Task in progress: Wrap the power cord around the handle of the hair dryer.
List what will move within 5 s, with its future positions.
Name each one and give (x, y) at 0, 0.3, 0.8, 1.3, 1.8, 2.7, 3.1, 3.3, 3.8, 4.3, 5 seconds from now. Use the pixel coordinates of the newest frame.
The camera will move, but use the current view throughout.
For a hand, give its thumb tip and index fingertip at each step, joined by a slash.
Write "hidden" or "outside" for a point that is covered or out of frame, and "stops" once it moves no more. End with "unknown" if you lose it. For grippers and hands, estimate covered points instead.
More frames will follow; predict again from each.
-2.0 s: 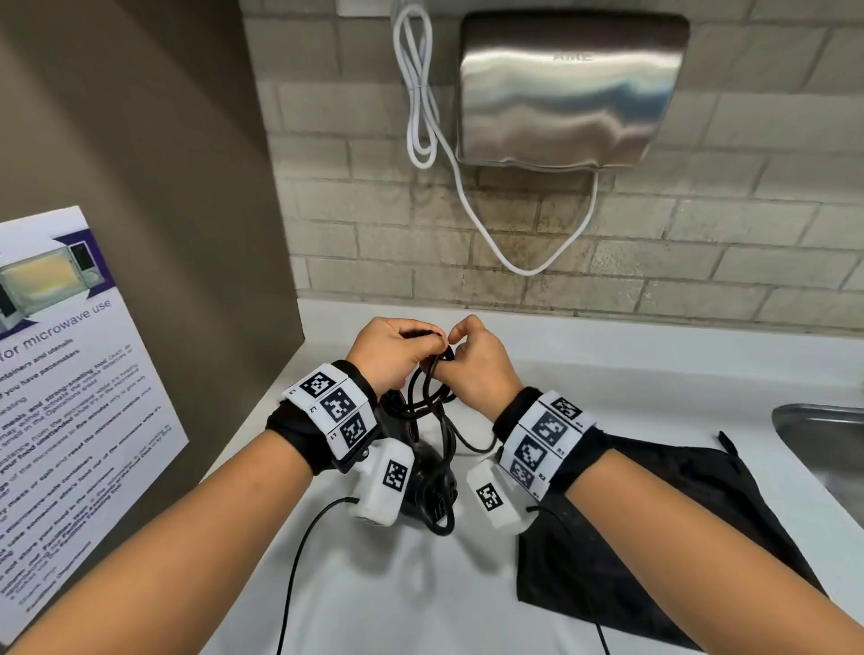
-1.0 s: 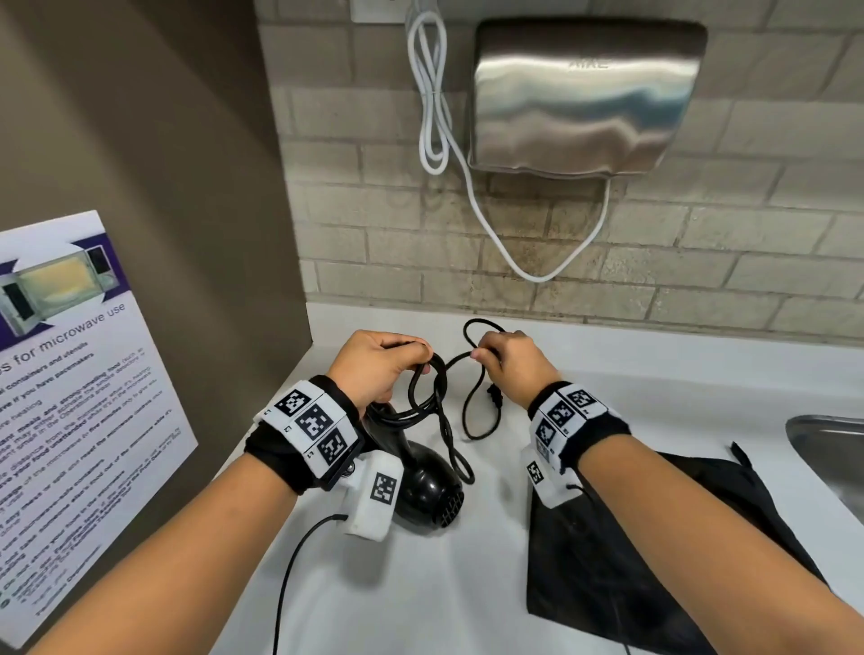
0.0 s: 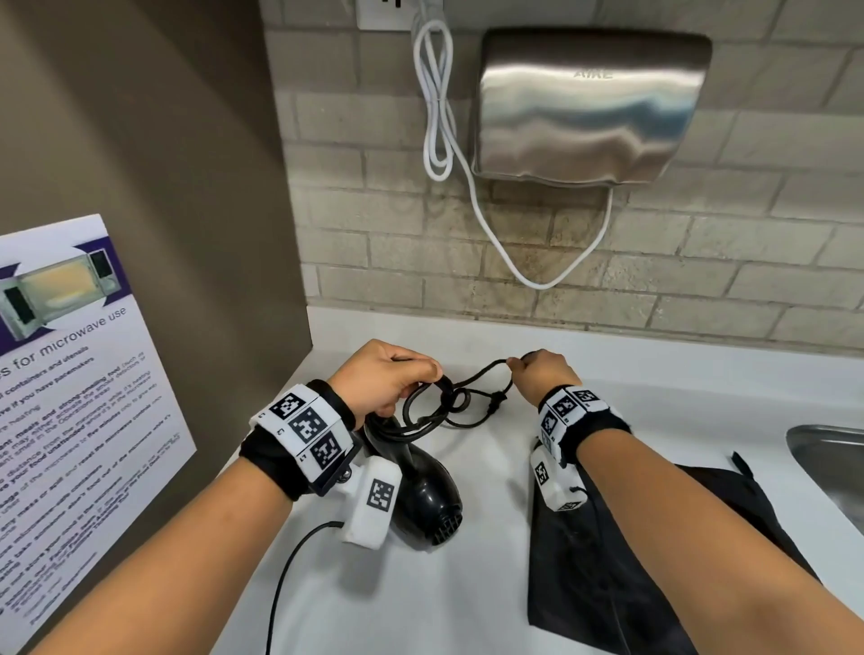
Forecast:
black power cord: (445, 401) (443, 405) (430, 411) (433, 421) (437, 406) (441, 405) (447, 402) (449, 404) (436, 393) (435, 390) (452, 401)
left hand: (436, 371)/(445, 377) (431, 365)/(438, 375) (426, 353)/(428, 370) (459, 377)/(450, 394) (425, 356)/(431, 360) (437, 359)/(441, 361) (449, 363)/(457, 352) (456, 375)/(467, 368) (432, 346)/(434, 353) (419, 341)/(425, 352) (451, 355)/(461, 350)
right hand: (510, 357)/(522, 379) (507, 388)/(506, 372) (439, 405)/(435, 416) (440, 372)/(430, 376) (516, 390)/(489, 364) (458, 376)/(449, 385) (466, 334)/(461, 343) (465, 331)/(460, 338) (484, 370)/(479, 370) (500, 410)/(485, 398) (475, 347)/(474, 369)

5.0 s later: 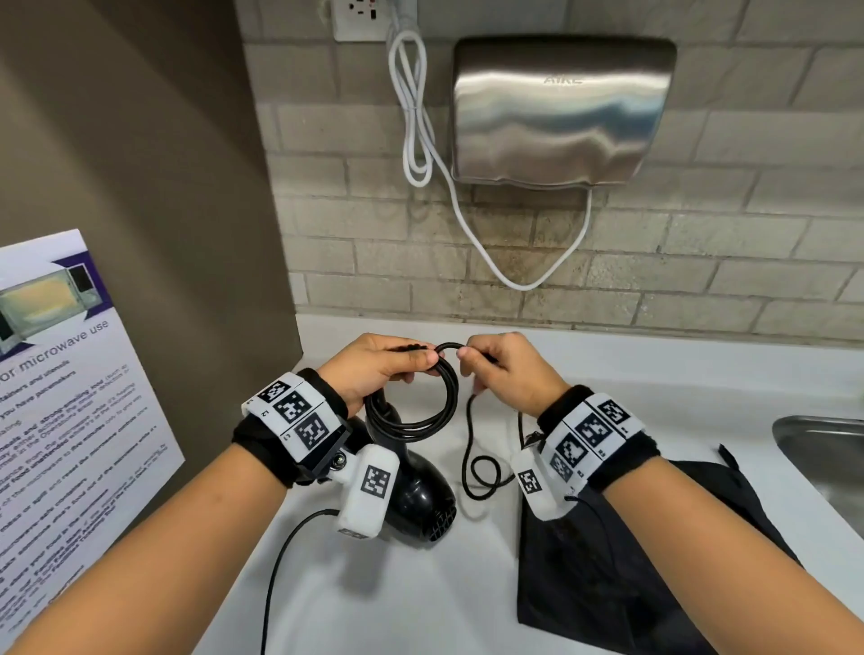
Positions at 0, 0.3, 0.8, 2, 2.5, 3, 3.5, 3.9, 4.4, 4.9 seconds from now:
black power cord: (435, 402) (433, 402) (418, 403) (442, 403) (443, 399) (450, 408) (426, 393) (422, 423) (426, 409) (443, 400)
left hand: (433, 357)/(442, 352) (436, 344)/(445, 344) (439, 354)/(438, 351) (447, 342)/(449, 343) (451, 339)/(452, 340) (454, 353)/(455, 350) (427, 361)/(430, 357) (412, 358)/(419, 358) (423, 354)/(429, 353) (428, 373)/(436, 373)
right hand: (457, 348)/(456, 371) (448, 339)/(447, 369) (421, 380)/(429, 398) (546, 402)/(546, 412) (452, 386)/(464, 405) (456, 377)/(442, 379) (539, 350)/(532, 355) (545, 394)/(530, 396) (437, 360)/(431, 371) (548, 341)/(541, 344)

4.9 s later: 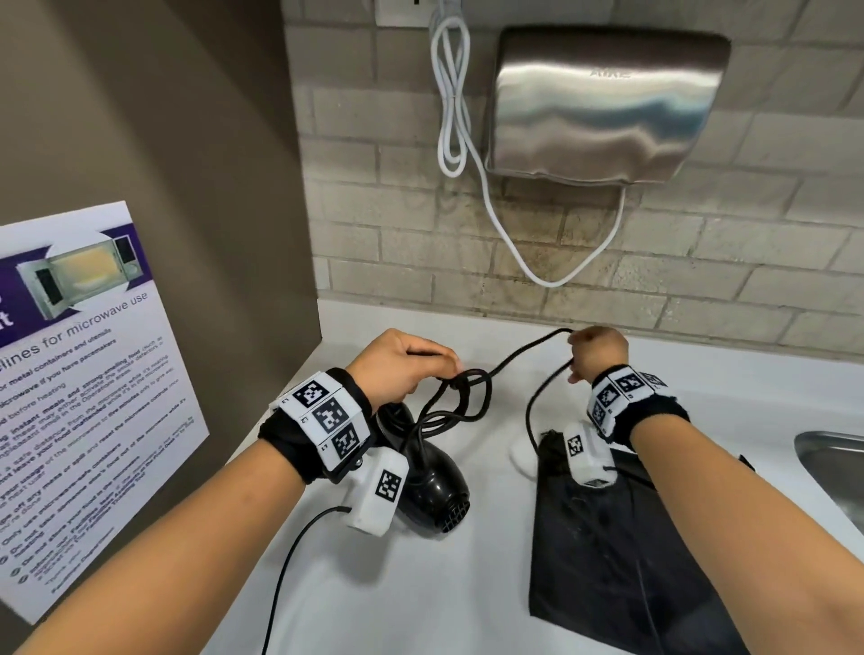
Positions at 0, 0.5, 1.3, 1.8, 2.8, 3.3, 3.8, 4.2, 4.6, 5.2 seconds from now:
black power cord: (466, 392) (451, 386) (441, 384) (452, 392) (460, 391) (458, 395) (453, 394) (461, 395) (453, 406) (456, 403)
left hand: (456, 363)/(465, 363) (456, 337)/(460, 339) (441, 323)/(443, 327) (468, 337)/(469, 337) (461, 338)/(467, 336) (465, 348)/(470, 347) (475, 352)/(481, 346) (464, 349)/(470, 348) (464, 348)/(465, 351) (473, 348)/(476, 354)
right hand: (573, 339)/(564, 342) (490, 335)/(472, 326) (463, 403)/(488, 383) (456, 373)/(474, 384) (489, 363)/(455, 367) (476, 373)/(453, 372) (460, 350)/(446, 339) (546, 352)/(534, 351) (550, 413)/(515, 409) (476, 386)/(472, 390)

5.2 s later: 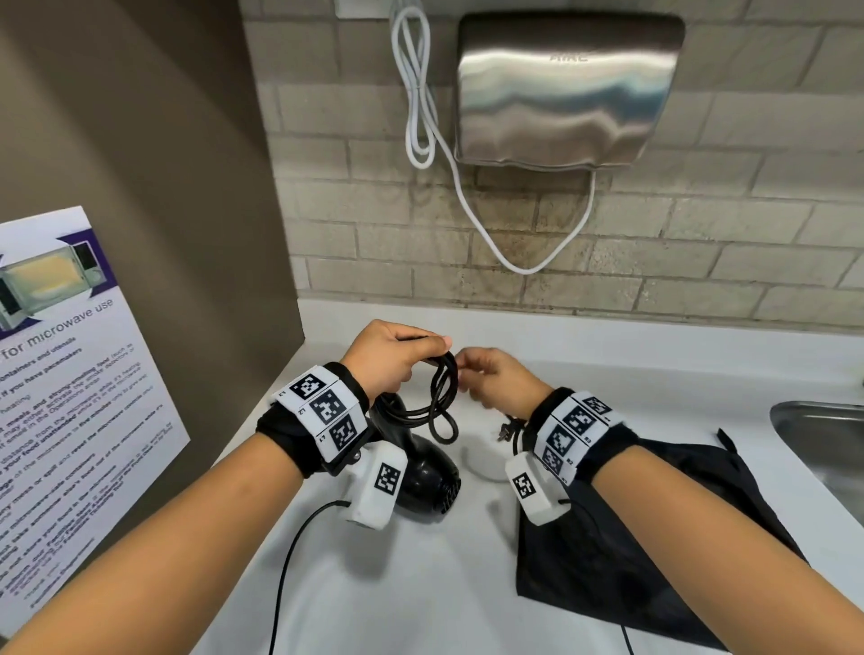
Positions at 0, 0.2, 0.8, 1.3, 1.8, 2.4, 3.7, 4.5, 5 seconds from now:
black power cord: (435, 393) (440, 391) (438, 382) (430, 392) (433, 397) (437, 385) (433, 375) (426, 364) (431, 378)
left hand: (447, 337)/(450, 343) (457, 343)/(460, 347) (437, 345)/(440, 345) (442, 343)/(441, 333) (449, 346)/(454, 337) (445, 337)/(451, 334) (457, 346)/(467, 322) (435, 318)/(443, 315) (454, 330)/(451, 321)
right hand: (455, 375)/(450, 380) (472, 338)/(466, 336) (551, 345)/(543, 342) (473, 409)/(439, 368) (434, 407)/(412, 389) (462, 345)/(454, 353) (464, 317)/(464, 325) (452, 354)/(451, 362) (449, 371)/(440, 373)

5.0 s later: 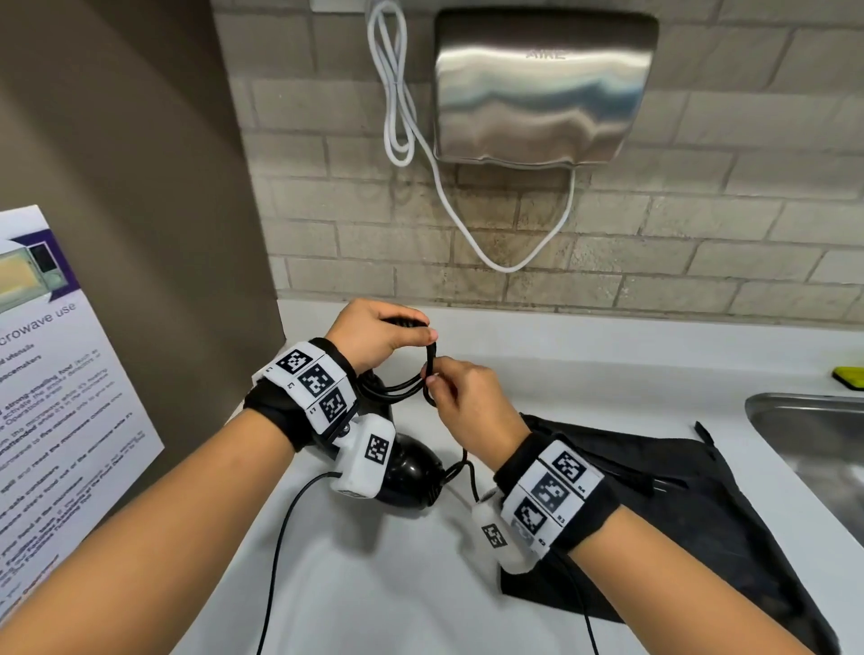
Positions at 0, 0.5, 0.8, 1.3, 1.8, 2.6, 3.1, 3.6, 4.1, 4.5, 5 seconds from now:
black power cord: (412, 378) (442, 391) (448, 401) (449, 396) (437, 391) (424, 393) (428, 393) (420, 384) (414, 382) (421, 382) (398, 373)
left hand: (435, 330)/(431, 321) (453, 337)/(448, 324) (458, 337)/(453, 325) (448, 333)/(454, 330) (428, 321)/(434, 317) (419, 315)/(428, 314) (426, 317)/(436, 319) (413, 310)/(423, 312) (408, 310)/(420, 311) (427, 324)/(440, 325) (392, 322)/(401, 319)
right hand: (430, 371)/(421, 373) (583, 414)/(584, 426) (630, 481)/(634, 472) (600, 415)/(574, 404) (456, 369)/(450, 370) (444, 392)/(450, 394) (425, 385)/(439, 376) (442, 380)/(438, 385) (436, 374)/(439, 375) (445, 352)/(450, 341) (510, 340)/(510, 336)

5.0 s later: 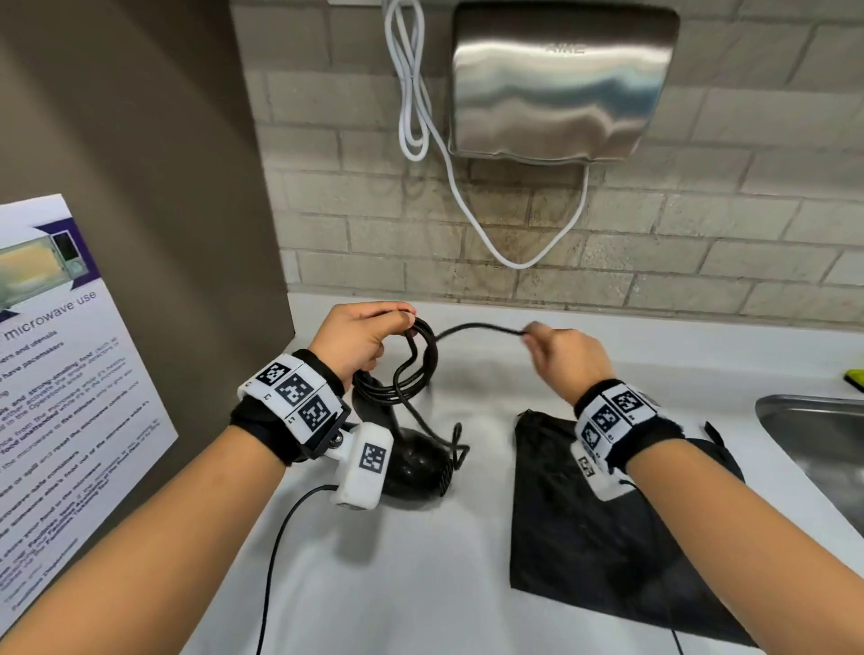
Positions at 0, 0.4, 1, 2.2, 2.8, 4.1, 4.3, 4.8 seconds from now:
black power cord: (412, 367) (407, 370) (414, 374) (416, 376) (417, 371) (433, 350) stops
left hand: (407, 317)/(417, 313) (401, 315)/(409, 314) (409, 338)/(415, 334) (418, 328)/(423, 320) (434, 319)/(426, 327) (424, 292)/(430, 292) (422, 294)/(426, 294) (415, 293)/(422, 286)
right hand: (523, 337)/(523, 333) (502, 357)/(502, 328) (457, 286)/(450, 286) (436, 343)/(430, 350) (436, 315)/(446, 318) (490, 348)/(470, 348) (526, 352)/(511, 353) (527, 397)/(514, 376)

